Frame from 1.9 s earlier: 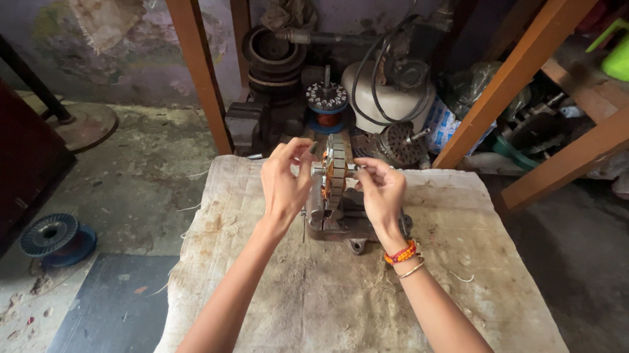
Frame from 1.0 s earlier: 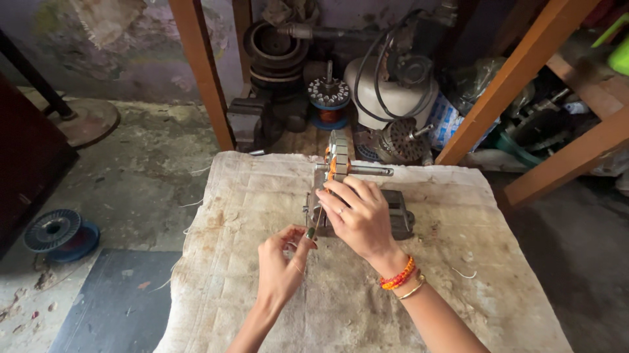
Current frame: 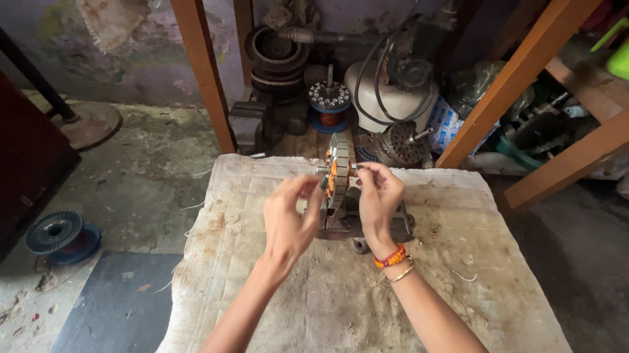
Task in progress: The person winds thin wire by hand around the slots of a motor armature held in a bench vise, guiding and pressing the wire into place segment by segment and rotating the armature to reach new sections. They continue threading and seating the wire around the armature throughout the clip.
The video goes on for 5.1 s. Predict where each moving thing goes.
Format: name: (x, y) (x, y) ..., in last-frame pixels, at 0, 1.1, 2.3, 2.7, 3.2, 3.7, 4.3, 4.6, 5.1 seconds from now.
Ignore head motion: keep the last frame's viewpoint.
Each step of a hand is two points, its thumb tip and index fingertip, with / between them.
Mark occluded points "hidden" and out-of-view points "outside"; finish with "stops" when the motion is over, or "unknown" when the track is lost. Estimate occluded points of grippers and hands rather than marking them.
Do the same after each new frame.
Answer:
thin winding wire: (328, 176) (326, 211) (337, 177) (333, 165) (318, 183) (325, 209) (339, 195) (337, 186) (326, 163)
left hand: (318, 187)/(317, 179) (318, 229)/(317, 226) (326, 178)/(324, 171) (322, 158)/(322, 151) (294, 191)/(298, 188) (320, 225)/(319, 218) (330, 210)/(328, 205) (323, 197)/(322, 191) (312, 153)/(313, 150)
right hand: (363, 168)/(360, 165) (330, 201)/(329, 193) (360, 177)/(355, 177) (364, 163)/(365, 165) (361, 171)/(358, 165) (328, 196)/(327, 189) (357, 181)/(354, 178) (356, 179)/(356, 176) (361, 164)/(358, 164)

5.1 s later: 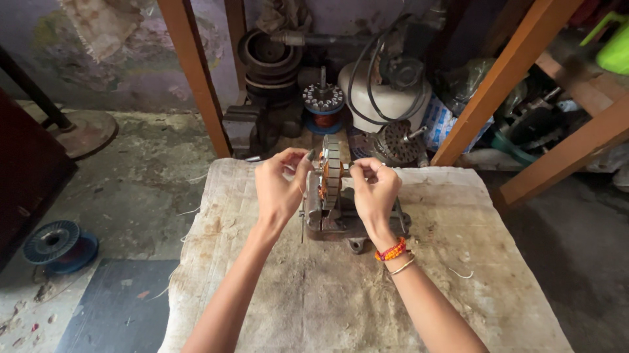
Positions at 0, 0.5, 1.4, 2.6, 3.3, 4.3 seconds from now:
thin winding wire: (322, 165) (312, 186) (330, 194) (310, 181) (325, 214) (312, 196)
left hand: (307, 155)/(308, 152) (294, 202)/(297, 203) (323, 208)/(322, 206) (285, 194)/(290, 193) (314, 226)/(314, 225) (291, 205)/(289, 199)
right hand: (356, 164)/(354, 165) (346, 186)/(343, 178) (341, 187)/(340, 182) (358, 171)/(356, 162) (330, 195)/(329, 190) (333, 188)/(331, 179)

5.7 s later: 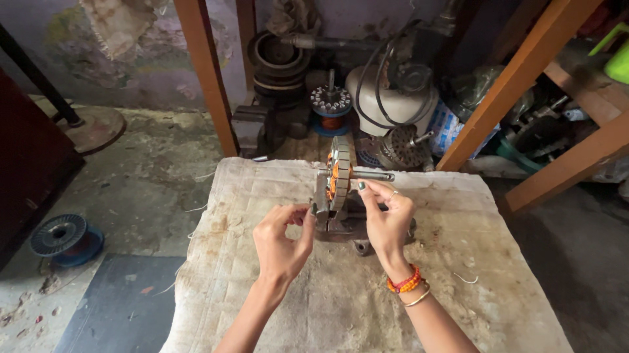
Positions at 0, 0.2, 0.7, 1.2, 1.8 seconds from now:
right hand: (362, 185)/(361, 176) (357, 192)/(357, 186) (363, 186)/(362, 177) (363, 182)/(359, 173) (370, 171)/(365, 166)

